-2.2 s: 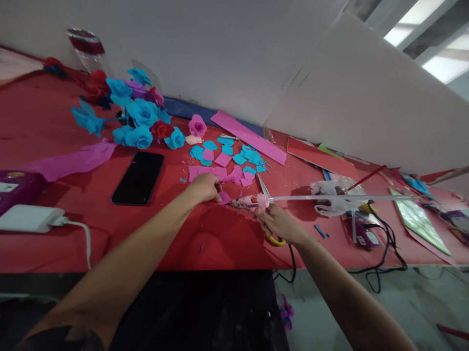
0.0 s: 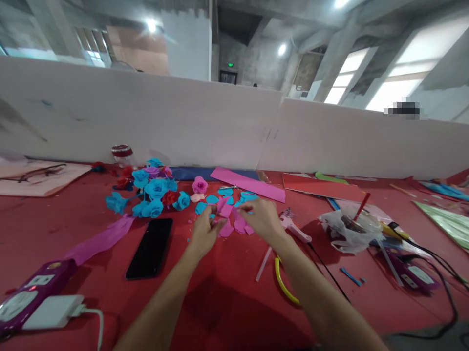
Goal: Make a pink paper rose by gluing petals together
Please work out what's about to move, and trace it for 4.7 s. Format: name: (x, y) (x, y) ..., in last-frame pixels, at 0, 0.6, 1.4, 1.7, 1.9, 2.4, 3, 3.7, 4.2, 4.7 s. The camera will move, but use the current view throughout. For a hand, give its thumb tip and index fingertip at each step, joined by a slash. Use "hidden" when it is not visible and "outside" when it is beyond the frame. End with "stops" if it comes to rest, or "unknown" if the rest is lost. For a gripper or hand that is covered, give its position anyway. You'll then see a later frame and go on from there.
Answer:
partly made pink paper rose: hidden (225, 212) (226, 207) (228, 209) (228, 210) (233, 211) (234, 213) (232, 211) (232, 210) (236, 210)
pink paper petal: (240, 223) (247, 207) (241, 210) (241, 210) (242, 210) (243, 211) (244, 212) hidden hidden hidden
right hand: (241, 210)/(239, 215) (254, 205)/(252, 202) (248, 209)/(243, 205) (247, 209)/(242, 206) (247, 210)/(242, 206) (247, 212)/(240, 210) (250, 209)/(242, 210) (236, 219)/(232, 215) stops

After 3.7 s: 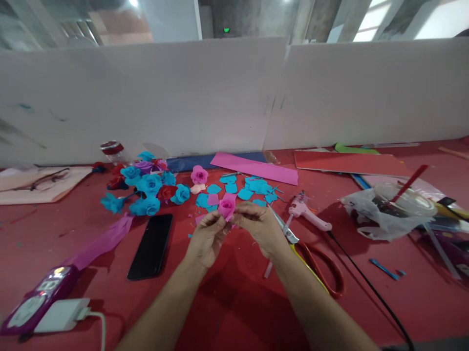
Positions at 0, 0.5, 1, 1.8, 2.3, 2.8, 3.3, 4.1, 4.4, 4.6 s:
partly made pink paper rose: (227, 206) (228, 204) (232, 203) (229, 204) (234, 210) (226, 213) (224, 225) (226, 213) (226, 216) (224, 206)
left hand: (227, 217)/(225, 216) (227, 216)/(224, 214) (229, 218)/(227, 213) (224, 215)/(225, 219) (228, 220)/(230, 218) (229, 222)/(227, 216) (229, 230)/(225, 223) (230, 221)/(226, 215) (229, 221)/(227, 209) (224, 221)/(221, 211)
right hand: (231, 216)/(227, 211) (229, 218)/(229, 211) (230, 216)/(229, 212) (227, 219)/(228, 211) (229, 223)/(232, 213) (226, 226)/(225, 217) (224, 231)/(218, 223) (226, 220)/(219, 219) (229, 220)/(220, 220) (228, 216)/(221, 220)

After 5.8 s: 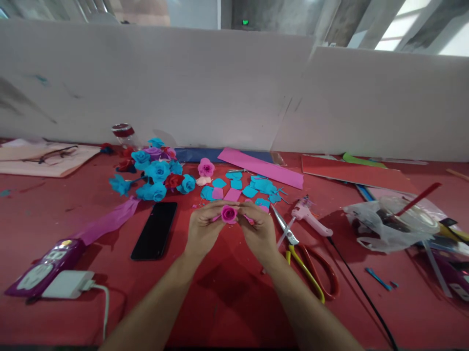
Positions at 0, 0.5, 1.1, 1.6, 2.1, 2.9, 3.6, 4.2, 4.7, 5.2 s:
partly made pink paper rose: (229, 214) (232, 218) (230, 217) (230, 215) (229, 214) (220, 203) (235, 197) (225, 205) (235, 208) (233, 207)
left hand: (234, 216)/(238, 208) (233, 217)/(240, 211) (232, 217)/(240, 211) (232, 217)/(240, 212) (231, 217)/(240, 211) (227, 209)/(228, 204) (237, 214)/(239, 207) (230, 213)/(232, 207) stops
right hand: (237, 213)/(227, 215) (237, 214)/(226, 216) (235, 215)/(224, 216) (234, 216)/(224, 219) (231, 217)/(224, 221) (235, 215)/(226, 209) (235, 210)/(235, 210) (234, 217)/(234, 205) (246, 207)/(245, 210) (249, 207)/(246, 213)

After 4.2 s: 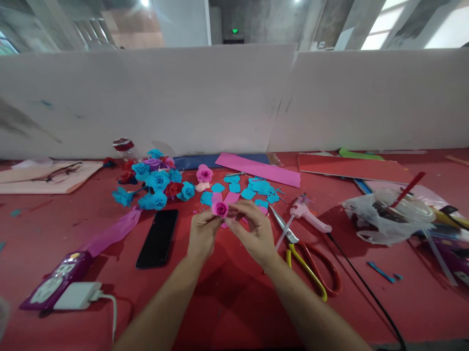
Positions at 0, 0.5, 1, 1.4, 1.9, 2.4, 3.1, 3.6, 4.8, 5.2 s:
partly made pink paper rose: (221, 209) (231, 211) (230, 210) (234, 212) (234, 211) (232, 208) (229, 210) (227, 206) (238, 218) (239, 214)
left hand: (227, 216)/(229, 210) (226, 214)/(227, 210) (228, 215)/(229, 211) (229, 215)/(232, 212) (229, 215)/(232, 213) (228, 215)/(229, 211) (228, 215)/(228, 211) (229, 215)/(228, 212) (233, 216)/(238, 218) (230, 213)/(234, 214)
right hand: (230, 220)/(228, 208) (241, 210)/(241, 212) (244, 209)/(241, 215) (244, 209)/(241, 215) (245, 206)/(241, 212) (243, 208)/(241, 212) (240, 210)/(240, 212) (242, 207)/(239, 210) (243, 211)/(239, 214) (247, 205)/(242, 206)

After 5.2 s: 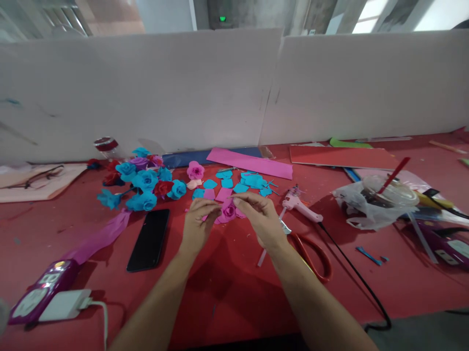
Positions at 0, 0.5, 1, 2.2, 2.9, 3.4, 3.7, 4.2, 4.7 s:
partly made pink paper rose: (229, 210) (225, 208) (224, 206) (231, 214) (224, 206) (222, 203) (222, 202) (218, 201) (215, 203)
right hand: (236, 200)/(230, 201) (234, 201)/(230, 205) (235, 201)/(232, 205) (235, 204)/(235, 212) (241, 195)/(235, 204) (231, 201)/(230, 207) (233, 200)/(231, 207) (234, 201)/(234, 208) (219, 214)/(217, 223)

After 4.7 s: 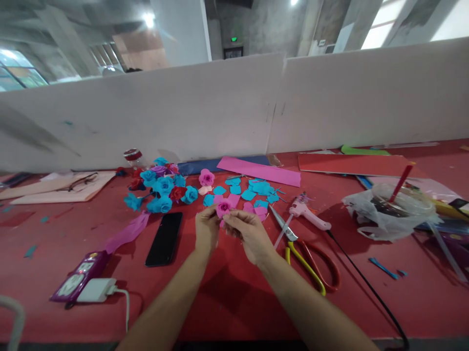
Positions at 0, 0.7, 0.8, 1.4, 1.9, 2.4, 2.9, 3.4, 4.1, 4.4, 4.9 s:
partly made pink paper rose: (224, 207) (196, 193) (196, 192) (213, 196) (221, 201) (228, 201) (229, 203) (229, 205) (221, 200) (219, 195) (218, 200)
pink paper petal: (248, 208) (248, 208) (239, 212) (234, 200) (229, 205) (222, 203) (224, 206) (231, 216) (236, 200) (247, 213) (245, 213)
left hand: (228, 211)/(229, 211) (203, 201)/(199, 201) (204, 201)/(201, 202) (216, 206)/(215, 206) (226, 212)/(224, 208) (228, 214)/(226, 211) (231, 215)/(228, 212) (231, 216)/(228, 213) (223, 210)/(220, 209) (219, 207)/(218, 205) (226, 211)/(225, 210)
right hand: (226, 216)/(225, 224) (240, 215)/(235, 214) (238, 218)/(235, 216) (235, 205)/(235, 203) (226, 213)/(227, 211) (230, 211)/(232, 209) (232, 211)/(234, 208) (231, 212)/(233, 210) (237, 206)/(237, 205) (242, 217)/(239, 214) (313, 222)/(309, 215)

